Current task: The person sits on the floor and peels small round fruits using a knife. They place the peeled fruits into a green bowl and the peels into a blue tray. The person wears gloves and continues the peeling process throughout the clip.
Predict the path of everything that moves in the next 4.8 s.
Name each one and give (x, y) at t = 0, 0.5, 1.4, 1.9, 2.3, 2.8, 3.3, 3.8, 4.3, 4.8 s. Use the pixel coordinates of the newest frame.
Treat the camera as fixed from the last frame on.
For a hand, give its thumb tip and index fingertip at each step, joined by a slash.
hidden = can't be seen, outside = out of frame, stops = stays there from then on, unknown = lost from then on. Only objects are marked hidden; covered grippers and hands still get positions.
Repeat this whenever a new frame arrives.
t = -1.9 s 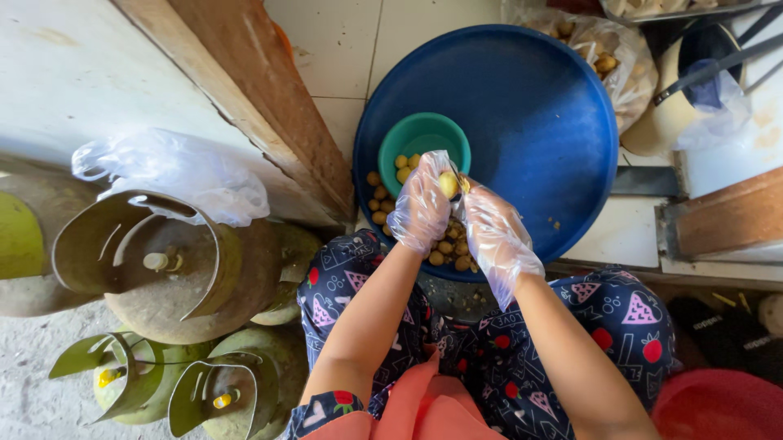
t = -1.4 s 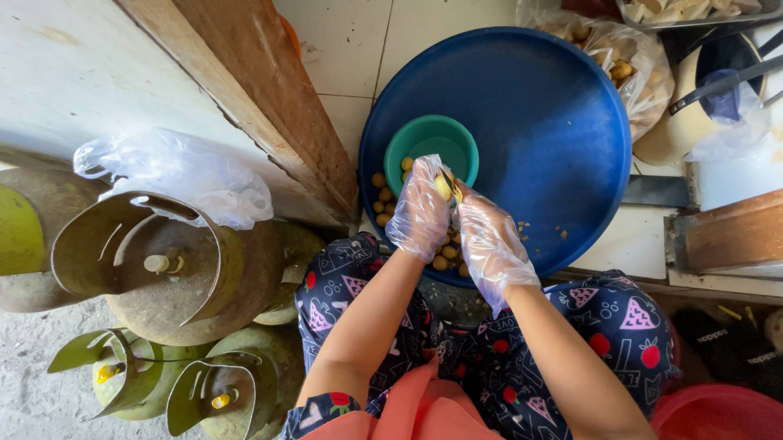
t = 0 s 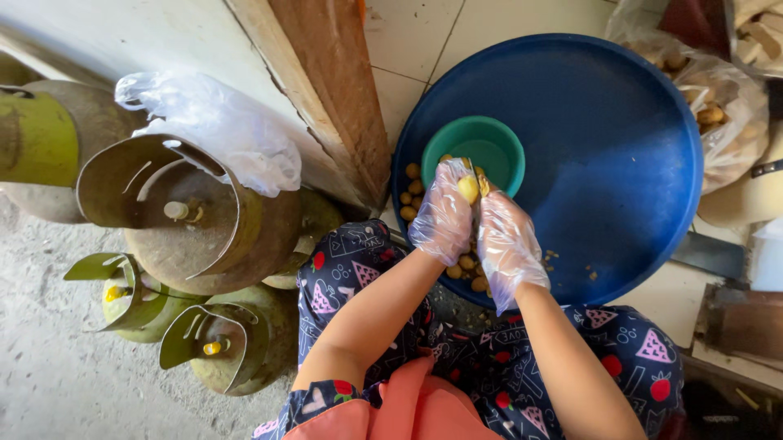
small paring knife: (480, 182) (489, 182) (461, 210) (455, 207) (449, 210) (491, 196) (492, 208) (509, 204) (520, 219) (523, 215)
small peeled yellow round fruit: (467, 188) (479, 212) (438, 226) (431, 225) (435, 220) (477, 209) (493, 225) (519, 243) (546, 255) (539, 242)
left hand: (460, 173)/(466, 168) (463, 172)/(484, 181) (444, 169)/(464, 182) (442, 170)/(460, 175) (432, 176)/(458, 180) (467, 178)/(484, 192) (478, 185)/(503, 189) (500, 198)/(503, 209) (511, 199)/(534, 204) (511, 203)/(525, 210)
right hand: (486, 196)/(482, 185) (495, 203)/(483, 196) (470, 232)/(467, 200) (467, 229)/(463, 203) (456, 224)/(453, 199) (491, 217)/(493, 195) (500, 235)/(496, 202) (515, 236)/(515, 202) (525, 249)/(531, 217) (528, 243)/(532, 212)

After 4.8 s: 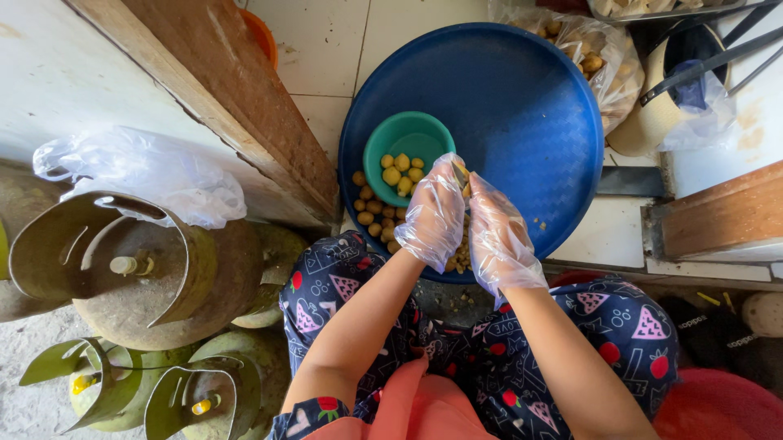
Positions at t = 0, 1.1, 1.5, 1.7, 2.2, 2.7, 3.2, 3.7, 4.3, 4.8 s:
small paring knife: (465, 178) (467, 174) (486, 166) (473, 176) (488, 183) (486, 205) (504, 203) (452, 191) (460, 174) (461, 187)
small peeled yellow round fruit: (461, 174) (461, 179) (456, 178) (457, 176) (429, 176) stops
small brown-skinned round fruit: hidden hidden hidden hidden hidden hidden hidden (448, 183) (464, 193) (465, 192)
left hand: (452, 171)/(467, 176) (445, 167)/(470, 172) (436, 164)/(458, 171) (440, 162)/(458, 171) (414, 154)/(409, 151) (428, 247)/(421, 243) (444, 239)/(438, 233) (454, 180)/(451, 176) (449, 176)/(464, 187) (452, 175)/(460, 176)
right hand: (477, 203)/(472, 174) (482, 203)/(477, 173) (499, 194)/(502, 167) (490, 201)/(485, 178) (507, 203)/(507, 182) (505, 220)/(506, 204) (518, 221)/(520, 197) (466, 220)/(454, 200) (474, 193)/(471, 183) (474, 203)/(468, 193)

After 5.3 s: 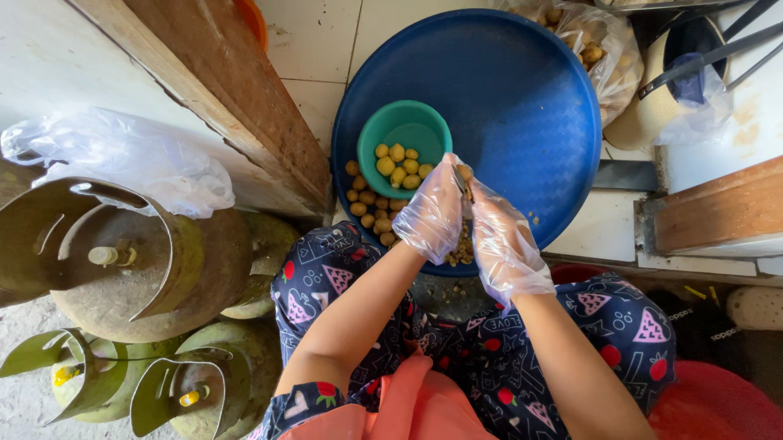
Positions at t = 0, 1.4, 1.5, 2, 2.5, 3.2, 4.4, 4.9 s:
small paring knife: (461, 182) (469, 180) (471, 173) (470, 172) (467, 187) (474, 178) (474, 169) (473, 169)
small brown-skinned round fruit: (465, 174) (469, 185) (473, 188) (473, 193) (468, 182) (474, 170) (472, 184) (473, 183)
left hand: (451, 156)/(468, 176) (458, 171)/(467, 176) (461, 168)/(473, 176) (467, 188)/(460, 175) (455, 167)/(462, 175) (475, 167)/(480, 170) (464, 182)/(464, 182) (464, 175)/(466, 179)

